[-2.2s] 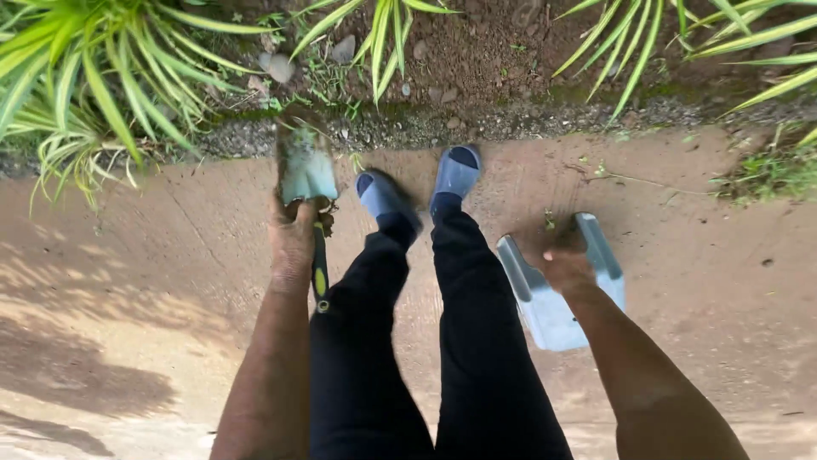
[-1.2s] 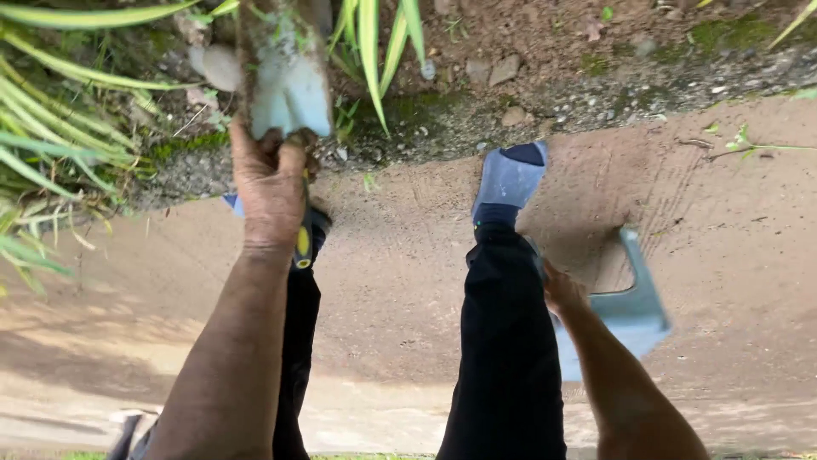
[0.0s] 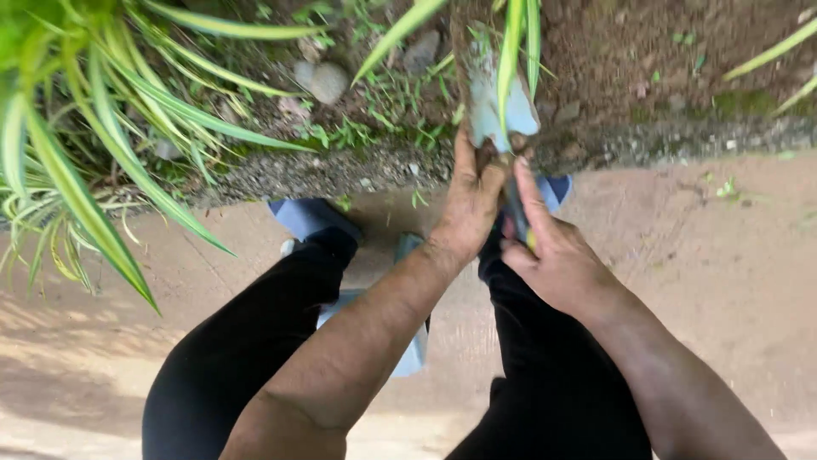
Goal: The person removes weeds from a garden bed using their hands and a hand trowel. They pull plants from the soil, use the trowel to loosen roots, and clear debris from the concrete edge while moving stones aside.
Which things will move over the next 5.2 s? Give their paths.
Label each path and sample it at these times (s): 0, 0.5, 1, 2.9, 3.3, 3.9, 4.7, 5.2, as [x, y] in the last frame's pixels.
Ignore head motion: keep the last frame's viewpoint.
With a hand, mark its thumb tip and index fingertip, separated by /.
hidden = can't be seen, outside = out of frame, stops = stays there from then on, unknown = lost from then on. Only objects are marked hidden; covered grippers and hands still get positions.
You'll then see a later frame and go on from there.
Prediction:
hand trowel with black and yellow handle: [500, 125] [579, 107] [589, 96] [573, 51] [595, 84] [654, 246] [615, 213] [609, 250]
handful of small green weeds: hidden hidden hidden hidden hidden [447, 100] [553, 106] [555, 102]
left hand: [509, 157]/[481, 113] [430, 193]/[419, 191] [442, 177]/[438, 179] [458, 128]/[455, 139] [424, 66]/[431, 57] [449, 114]/[455, 107] [548, 117]/[556, 111] [549, 108]/[556, 105]
right hand: [507, 244]/[526, 159] [613, 160]/[614, 130] [607, 132]/[615, 112] [589, 82]/[603, 71] [643, 122]/[671, 72] [629, 276]/[647, 262] [577, 244]/[570, 241] [579, 275]/[580, 276]

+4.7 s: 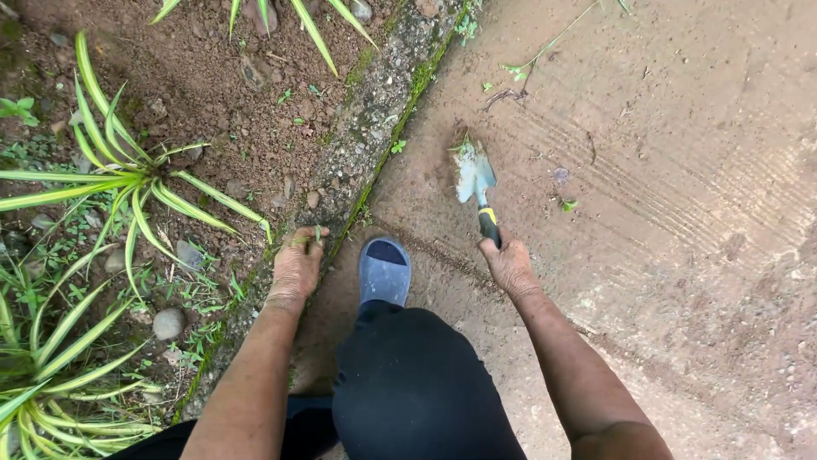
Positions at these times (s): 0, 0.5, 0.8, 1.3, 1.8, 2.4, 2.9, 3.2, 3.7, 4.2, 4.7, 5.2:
hand trowel with black and yellow handle: [479, 185] [511, 212] [523, 222] [513, 257] [512, 262] [505, 275] [500, 275] [498, 273] [573, 83] [517, 73] [517, 49] [517, 49]
handful of small green weeds: [314, 235] [323, 224] [405, 205] [408, 214] [467, 177] [469, 129] [475, 104] [481, 101] [454, 169] [348, 271] [270, 241] [267, 244]
left hand: [321, 242]/[322, 231] [324, 231]/[329, 221] [387, 206]/[392, 193] [398, 191]/[398, 179] [433, 156]/[448, 146] [458, 104]/[455, 98] [471, 86]/[478, 59] [471, 74]/[470, 69] [441, 169]/[443, 157] [342, 270]/[337, 258] [283, 242]/[278, 239] [276, 249]/[266, 241]
right hand: [482, 242]/[490, 238] [514, 260]/[532, 251] [530, 269]/[548, 261] [524, 302]/[538, 294] [525, 310]/[540, 298] [520, 323]/[532, 312] [514, 324]/[525, 315] [512, 322]/[521, 314] [563, 138]/[575, 131] [532, 123]/[539, 113] [519, 96]/[525, 98] [510, 98]/[509, 100]

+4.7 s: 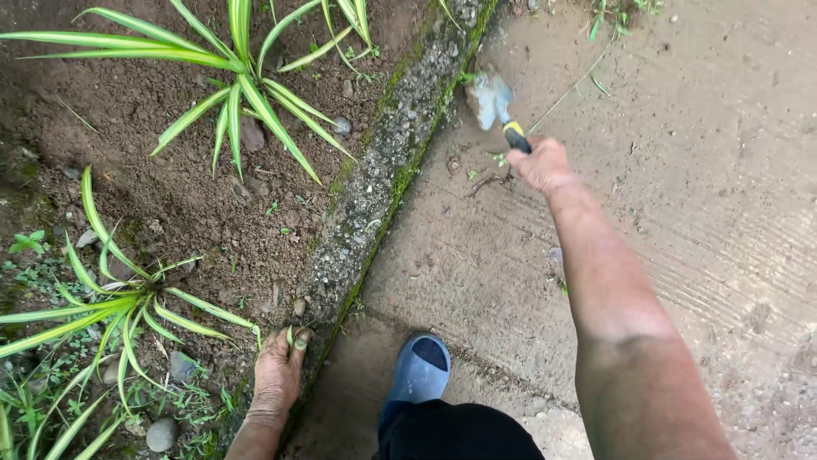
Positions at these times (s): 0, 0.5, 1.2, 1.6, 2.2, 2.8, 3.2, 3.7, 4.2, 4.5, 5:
hand trowel with black and yellow handle: [499, 111] [501, 110] [488, 128] [528, 145] [497, 220] [541, 237] [522, 225] [468, 230] [476, 229] [485, 240] [492, 234]
handful of small green weeds: [294, 337] [291, 340] [287, 346] [290, 340] [318, 307] [450, 166] [435, 172] [457, 187] [437, 164] [453, 181] [453, 171]
left hand: [305, 336]/[301, 333] [300, 344]/[291, 336] [301, 345]/[292, 337] [304, 343]/[298, 339] [344, 306]/[324, 296] [441, 173]/[446, 155] [436, 180]/[443, 165] [434, 167]/[436, 157] [423, 152]/[426, 149] [425, 169]/[433, 154] [450, 184]/[438, 170]
right hand: [511, 155]/[519, 153] [504, 156]/[504, 156] [502, 179]/[506, 165] [546, 201]/[553, 162] [542, 248]/[533, 211] [574, 278]/[575, 225] [554, 289]/[561, 234] [478, 290]/[481, 258] [481, 294]/[485, 267] [484, 296]/[486, 275] [505, 300]/[505, 275]

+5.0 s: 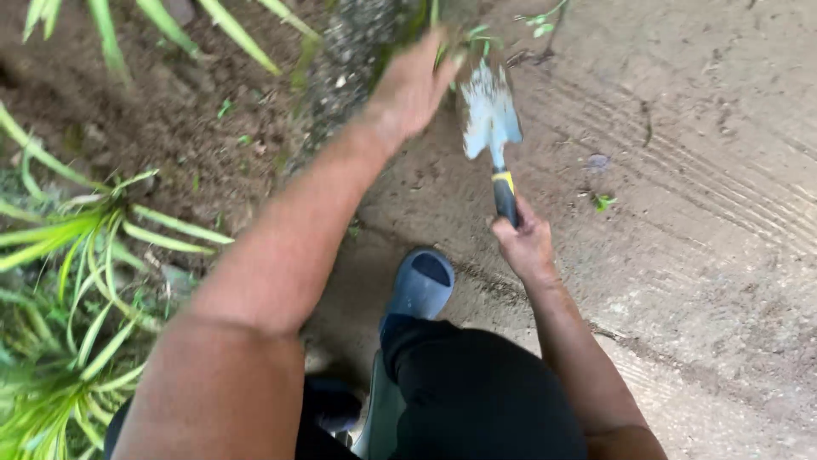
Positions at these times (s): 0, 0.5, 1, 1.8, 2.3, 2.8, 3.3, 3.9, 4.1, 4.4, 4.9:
hand trowel with black and yellow handle: [495, 138] [358, 295] outside outside outside outside outside outside outside outside outside
handful of small green weeds: [460, 45] [203, 341] hidden hidden hidden hidden hidden hidden hidden hidden hidden
left hand: [453, 63]/[440, 42] [182, 358]/[208, 318] outside [177, 435]/[203, 404] outside/[140, 452] outside/[149, 451] outside outside outside outside outside
right hand: [495, 218]/[500, 190] [458, 373]/[428, 313] outside outside/[99, 459] outside outside outside outside outside outside outside

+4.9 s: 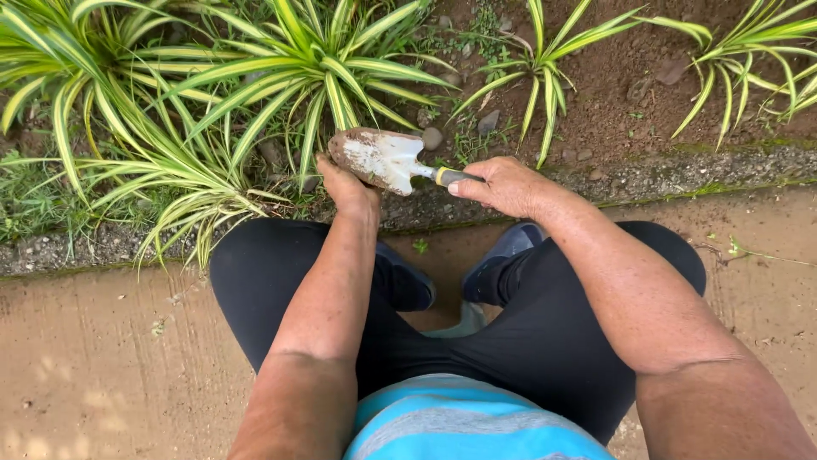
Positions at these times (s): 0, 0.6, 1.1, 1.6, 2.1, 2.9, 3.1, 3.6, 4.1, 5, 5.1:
hand trowel with black and yellow handle: [411, 167] [422, 141] [418, 152] [425, 133] outside [597, 29] [609, 52] [613, 49] [505, 43] [536, 91] [536, 111]
left hand: [319, 154]/[344, 135] [367, 125]/[381, 123] [368, 133]/[388, 145] [371, 120]/[392, 134] [379, 123]/[394, 141] [493, 193]/[475, 175] [498, 202]/[472, 181] [434, 115]/[405, 92] [397, 199]/[373, 179] [354, 156]/[332, 160] [364, 166]/[344, 170]
right hand: [451, 186]/[461, 189] [461, 172]/[464, 175] [455, 183]/[463, 180] [467, 163]/[475, 158] [567, 26]/[550, 43] [566, 37]/[564, 40] [581, 49]/[575, 54] [620, 48]/[611, 49] [502, 47]/[505, 56] [555, 129]/[558, 132] [558, 138]/[562, 134]

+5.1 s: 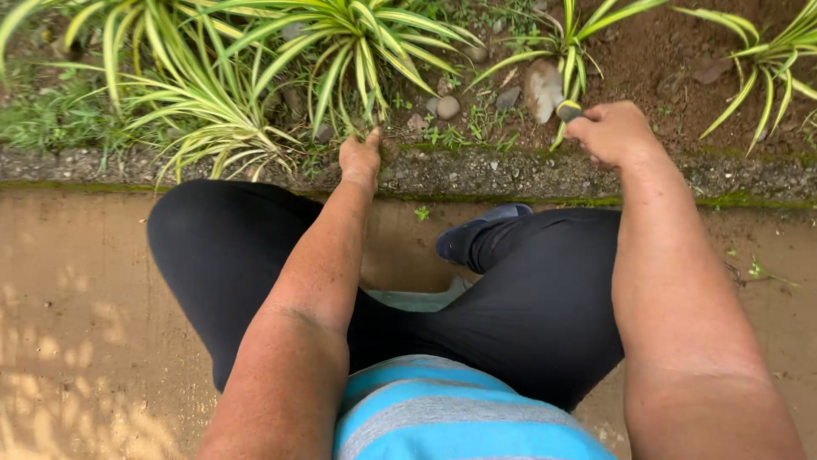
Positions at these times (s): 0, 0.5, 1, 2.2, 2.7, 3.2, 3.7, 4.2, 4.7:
hand trowel with black and yellow handle: [553, 98] [560, 145] [569, 171] [526, 163] [528, 161] [529, 116] [524, 121] [524, 146] [527, 146]
tuft of weeds with roots: hidden hidden hidden hidden [503, 62] [447, 33] [399, 189] hidden hidden
left hand: [377, 130]/[357, 133] [413, 143]/[392, 140] [455, 164]/[448, 146] [411, 124]/[405, 113] [488, 67]/[484, 55] [448, 49]/[440, 31] [400, 196]/[389, 193] [413, 160]/[403, 152] [422, 167]/[409, 170]
right hand: [569, 129]/[575, 127] [607, 153]/[623, 153] [609, 193]/[620, 191] [535, 157]/[560, 141] [549, 139]/[576, 139] [541, 120]/[560, 123] [526, 136]/[550, 149] [555, 163]/[554, 161] [558, 166]/[557, 156]

